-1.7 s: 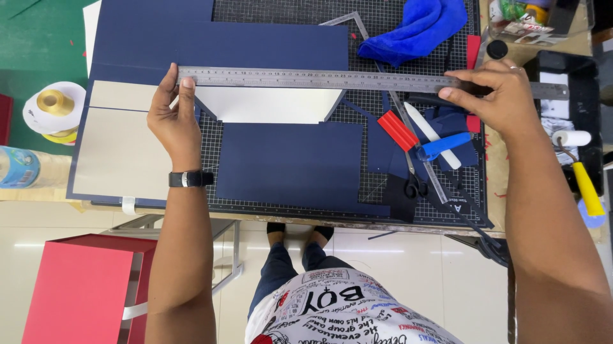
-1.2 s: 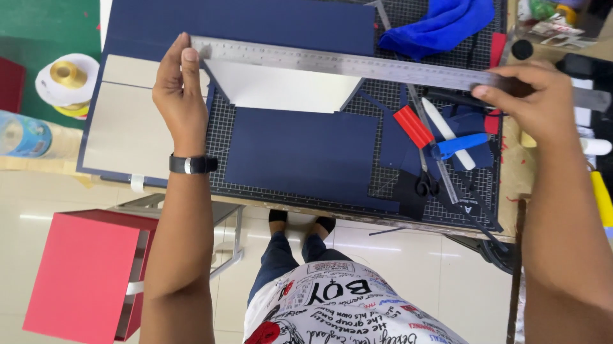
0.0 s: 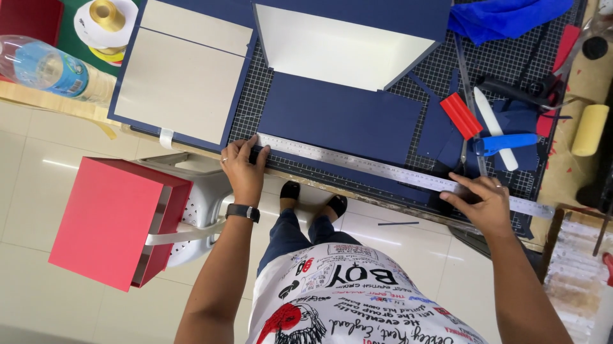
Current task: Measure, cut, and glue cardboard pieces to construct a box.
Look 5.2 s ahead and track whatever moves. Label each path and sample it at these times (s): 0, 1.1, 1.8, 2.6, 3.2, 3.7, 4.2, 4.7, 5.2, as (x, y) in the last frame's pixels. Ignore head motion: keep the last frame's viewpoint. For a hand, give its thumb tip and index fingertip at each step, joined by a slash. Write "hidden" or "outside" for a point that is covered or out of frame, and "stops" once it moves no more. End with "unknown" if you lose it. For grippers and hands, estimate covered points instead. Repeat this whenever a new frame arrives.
long steel ruler: (402, 175) (398, 177) (394, 176) (392, 175) (390, 174) (388, 173) (390, 173) (392, 173) (396, 175)
right hand: (445, 196)/(453, 174) (442, 195)/(447, 180) (441, 198)/(447, 180) (440, 196)/(445, 179) (439, 196)/(444, 178) (439, 194)/(442, 179) (439, 193)/(441, 179) (388, 178)/(387, 166) (389, 175)/(386, 166)

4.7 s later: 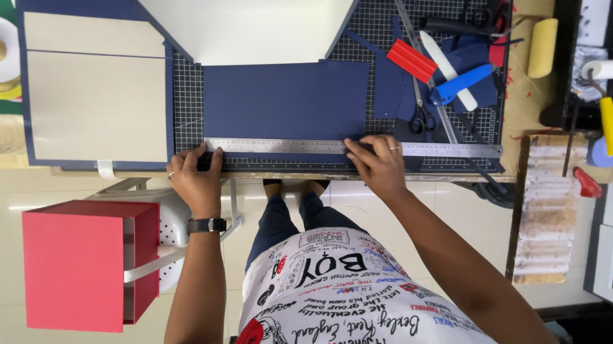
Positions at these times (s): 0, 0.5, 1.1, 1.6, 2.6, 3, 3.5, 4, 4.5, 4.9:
blue utility knife: (462, 83) (462, 83) (462, 83) (462, 83) (468, 80) (430, 133) (348, 183) (348, 186) (336, 184) (336, 183)
left hand: (218, 153)/(204, 147) (217, 152)/(202, 145) (318, 151)/(323, 146) stops
right hand: (350, 154)/(345, 142) (350, 150)/(345, 142) (349, 152)/(345, 144) (349, 154)/(346, 147) (448, 80)/(491, 75) (434, 138)/(433, 129) (341, 198)/(358, 180) (339, 205)/(359, 182) (328, 209)/(340, 183) (328, 209)/(340, 181)

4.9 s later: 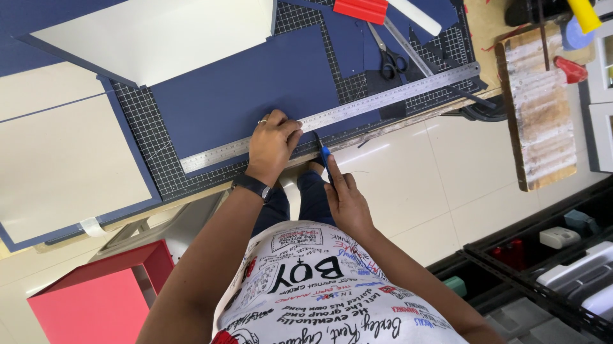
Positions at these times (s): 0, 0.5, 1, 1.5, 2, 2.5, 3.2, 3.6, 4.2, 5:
long steel ruler: (331, 117) (332, 116) (332, 117) (331, 117) (330, 117) (330, 117) (330, 119) (330, 121) (321, 125) (331, 126)
blue utility knife: (328, 160) (327, 157) (326, 156) (326, 157) (326, 157) (325, 153) (419, 115) (423, 94) (440, 88) (435, 130)
navy cardboard box shell with white interior: (161, 23) (161, 23) (161, 23) (161, 23) (161, 23) (161, 23) (161, 23) (169, 21) outside (115, 11)
left hand: (299, 132)/(299, 128) (299, 132)/(299, 127) (299, 132)/(299, 128) (301, 132)/(299, 128) (301, 131)/(299, 128) (301, 132)/(299, 129) (287, 121)/(287, 117) (224, 62)/(214, 31) (190, 9)/outside (242, 147)/(235, 129)
right hand: (329, 188)/(331, 156) (329, 188)/(331, 156) (329, 187)/(330, 156) (329, 189)/(331, 156) (328, 188)/(330, 156) (333, 185)/(329, 152) (414, 117)/(426, 112) (425, 105)/(428, 83) (445, 108)/(444, 82) (457, 117)/(446, 113)

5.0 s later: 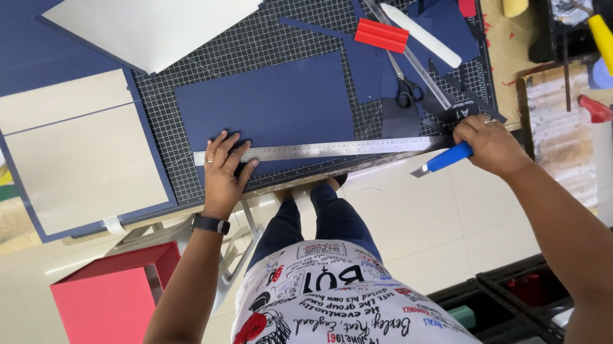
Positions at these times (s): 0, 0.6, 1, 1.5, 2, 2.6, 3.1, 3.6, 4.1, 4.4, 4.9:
long steel ruler: (342, 148) (370, 167) (328, 156) (331, 151) (333, 149) stops
blue utility knife: (447, 158) (492, 184) (416, 239) (371, 243) (364, 238) (364, 237) (365, 238) (369, 240) stops
left hand: (255, 161)/(250, 144) (255, 162)/(222, 133) (259, 158)/(238, 129) (312, 138)/(293, 96) (330, 134)/(313, 87) stops
right hand: (471, 146)/(459, 142) (494, 196)/(500, 187) (405, 250)/(423, 241) (359, 255)/(378, 256) (353, 248)/(372, 251) (353, 247)/(371, 248) (354, 248)/(372, 247) (356, 249)/(374, 246) (359, 249)/(371, 240) stops

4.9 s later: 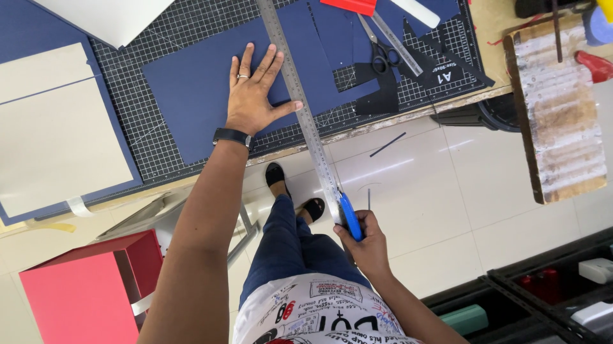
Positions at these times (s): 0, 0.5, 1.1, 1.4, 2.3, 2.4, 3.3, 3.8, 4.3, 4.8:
blue utility knife: (351, 216) (350, 216) (354, 216) (368, 188) (347, 147) (348, 147) (348, 150) (348, 150) (335, 114) (337, 112)
right hand: (335, 229)/(351, 220) (335, 229)/(350, 220) (338, 228)/(353, 221) (354, 202)/(362, 193) (334, 165)/(348, 143) (333, 164)/(349, 142) (326, 176)/(347, 148) (326, 177)/(347, 148) (329, 137)/(347, 100) (329, 132)/(350, 98)

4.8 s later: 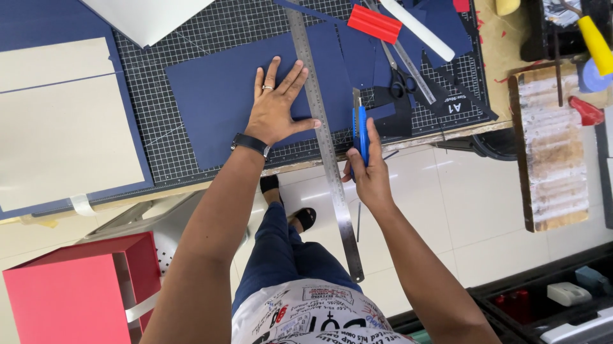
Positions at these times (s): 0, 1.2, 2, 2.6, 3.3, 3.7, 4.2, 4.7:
blue utility knife: (360, 132) (363, 159) (371, 159) (370, 146) (318, 62) stops
left hand: (320, 125)/(306, 68) (321, 123)/(318, 78) (321, 124)/(314, 74) (319, 124)/(305, 68) stops
right hand: (352, 151)/(373, 120) (339, 184)/(374, 147) (353, 176)/(382, 147) (366, 162)/(379, 136) (317, 82)/(322, 50) stops

